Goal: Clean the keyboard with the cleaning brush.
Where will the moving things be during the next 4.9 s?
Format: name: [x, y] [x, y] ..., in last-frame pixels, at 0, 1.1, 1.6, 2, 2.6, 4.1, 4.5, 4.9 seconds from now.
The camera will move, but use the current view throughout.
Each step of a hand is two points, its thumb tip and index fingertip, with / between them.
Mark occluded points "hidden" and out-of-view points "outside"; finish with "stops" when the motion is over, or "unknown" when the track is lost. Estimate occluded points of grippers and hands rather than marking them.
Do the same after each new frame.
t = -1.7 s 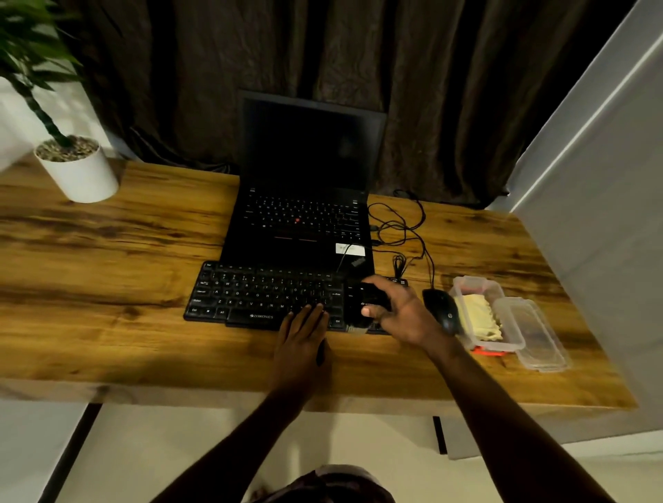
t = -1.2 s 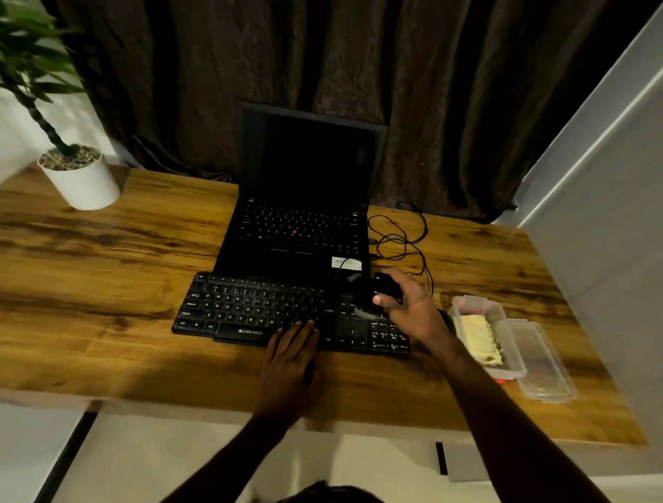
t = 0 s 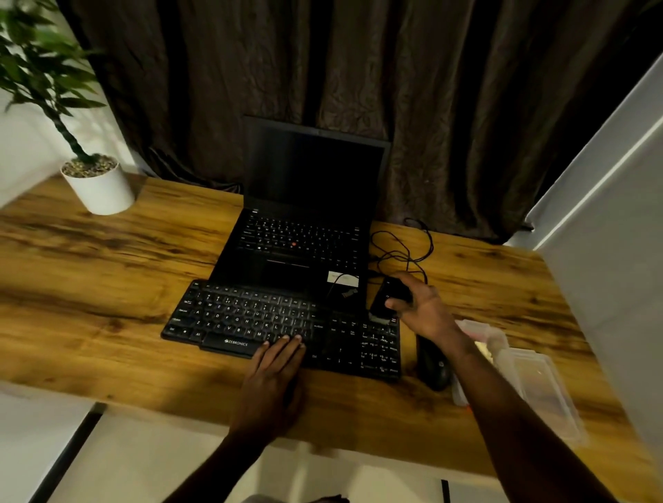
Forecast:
black cleaning brush: [388, 300] [390, 308] [385, 309] [377, 313] [382, 315] [372, 326] [397, 326] [415, 329]
right hand: [390, 305]/[389, 280] [390, 312]/[386, 286] [384, 317]/[382, 291] [372, 318]/[370, 292] [382, 322]/[379, 297] [367, 328]/[364, 301] [392, 332]/[390, 301] [414, 336]/[409, 309]

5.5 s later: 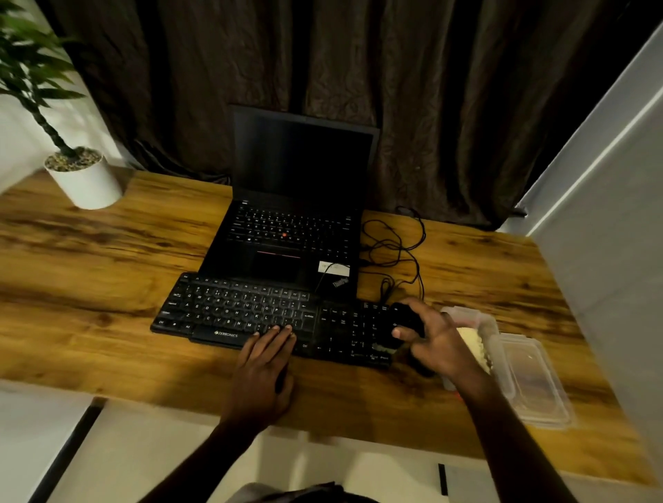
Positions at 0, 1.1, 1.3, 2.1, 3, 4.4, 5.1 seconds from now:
black cleaning brush: [397, 326] [383, 331] [366, 333] [404, 341] [372, 306] [384, 331] [378, 304]
right hand: [391, 331]/[393, 307] [375, 334]/[376, 304] [362, 338]/[362, 308] [401, 344]/[397, 321] [370, 311]/[369, 284] [380, 333]/[382, 308] [376, 307]/[379, 282]

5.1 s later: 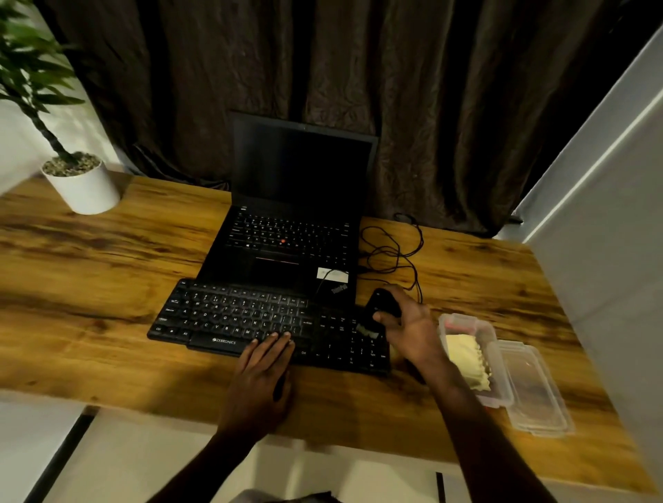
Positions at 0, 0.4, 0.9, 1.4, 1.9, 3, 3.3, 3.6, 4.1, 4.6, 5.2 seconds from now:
black cleaning brush: [377, 311] [338, 313] [307, 294] [302, 292] [261, 296] [254, 318] [264, 315] [305, 332] [387, 345] [411, 358] [405, 396]
left hand: [291, 378]/[290, 345] [290, 379]/[290, 345] [183, 334]/[184, 316] [163, 330]/[172, 306] [164, 330]/[175, 309] [192, 344]/[205, 311] [246, 322]/[254, 314] [295, 320]/[307, 314] [384, 333]/[390, 325] [409, 342]/[416, 340] [399, 405]/[398, 385]
right hand: [374, 314]/[377, 289] [337, 319]/[331, 291] [300, 300]/[302, 275] [302, 297]/[304, 274] [263, 302]/[260, 278] [255, 321]/[279, 308] [258, 331]/[274, 318] [306, 332]/[309, 319] [396, 331]/[390, 326] [412, 353]/[412, 340] [409, 405]/[418, 390]

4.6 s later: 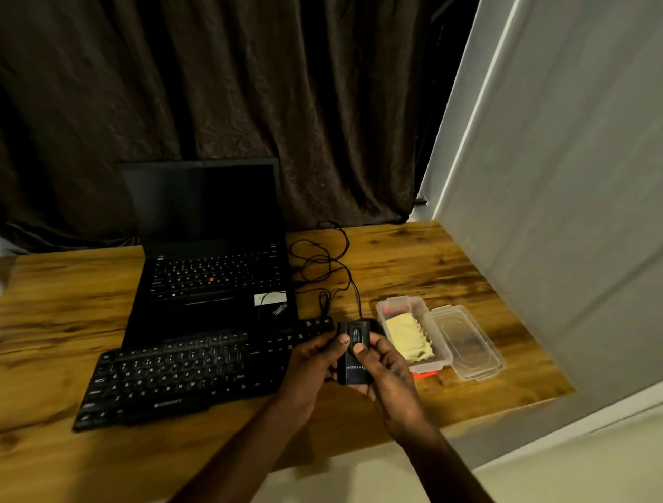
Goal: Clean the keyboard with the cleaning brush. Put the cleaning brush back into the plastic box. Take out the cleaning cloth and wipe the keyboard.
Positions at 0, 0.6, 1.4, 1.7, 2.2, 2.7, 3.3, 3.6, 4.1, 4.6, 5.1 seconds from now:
black cleaning brush: [354, 352] [363, 389] [358, 396] [358, 396] [358, 396] [358, 396] [358, 396] [358, 396] hidden hidden hidden
yellow cleaning cloth: [409, 337] [409, 337] [409, 337] [399, 341] [393, 298] [241, 323] [151, 346] [141, 329] [118, 338] [126, 340] [142, 335]
left hand: [347, 338]/[353, 334] [358, 399]/[354, 381] [378, 361]/[386, 332] [374, 360]/[390, 327] [373, 311]/[378, 305] [240, 330]/[247, 324] [122, 342]/[133, 332] [84, 418]/[79, 354] [78, 428]/[89, 386] [94, 427]/[96, 389] [92, 426]/[95, 389]
right hand: [352, 347]/[352, 335] [368, 396]/[373, 378] [408, 325]/[408, 319] [401, 337]/[389, 310] [395, 294]/[401, 287] [240, 342]/[243, 328] [141, 349]/[154, 322] [134, 333]/[144, 319] [104, 353]/[118, 312] [114, 356]/[121, 331] [134, 349]/[135, 328]

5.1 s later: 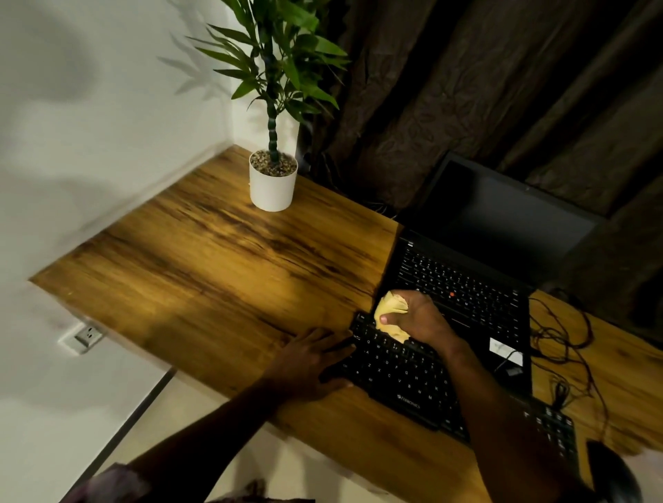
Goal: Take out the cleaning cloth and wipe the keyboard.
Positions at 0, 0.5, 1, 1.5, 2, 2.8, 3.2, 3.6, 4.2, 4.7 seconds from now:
yellow cleaning cloth: [392, 315] [402, 320] [395, 318] [391, 320] [409, 327] [456, 353] [456, 356] [458, 357] [480, 364] [483, 374]
right hand: [385, 325]/[387, 305] [396, 329]/[405, 306] [386, 326]/[393, 303] [387, 328]/[392, 306] [402, 333]/[411, 307] [450, 361]/[455, 335] [448, 363]/[457, 338] [451, 364]/[459, 341] [469, 379]/[472, 360] [472, 387]/[472, 372]

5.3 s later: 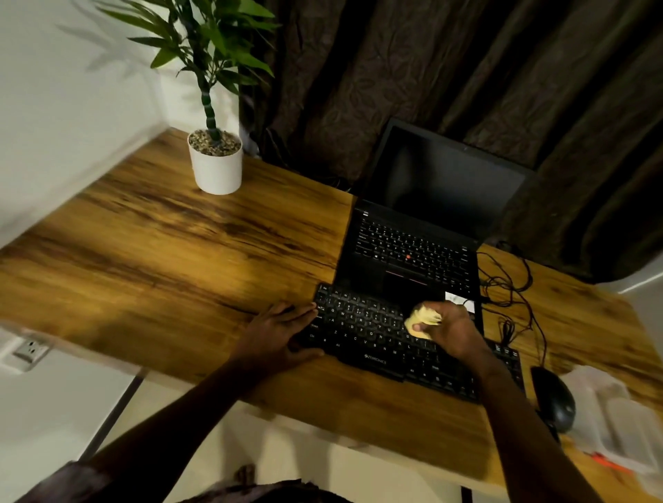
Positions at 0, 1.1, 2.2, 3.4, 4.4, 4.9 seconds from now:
yellow cleaning cloth: [422, 322] [397, 313] [356, 299] [333, 302] [373, 314] [400, 325]
right hand: [415, 335]/[416, 316] [393, 321]/[388, 305] [350, 309]/[346, 293] [329, 312]/[323, 297] [372, 321]/[366, 305] [397, 334]/[390, 319]

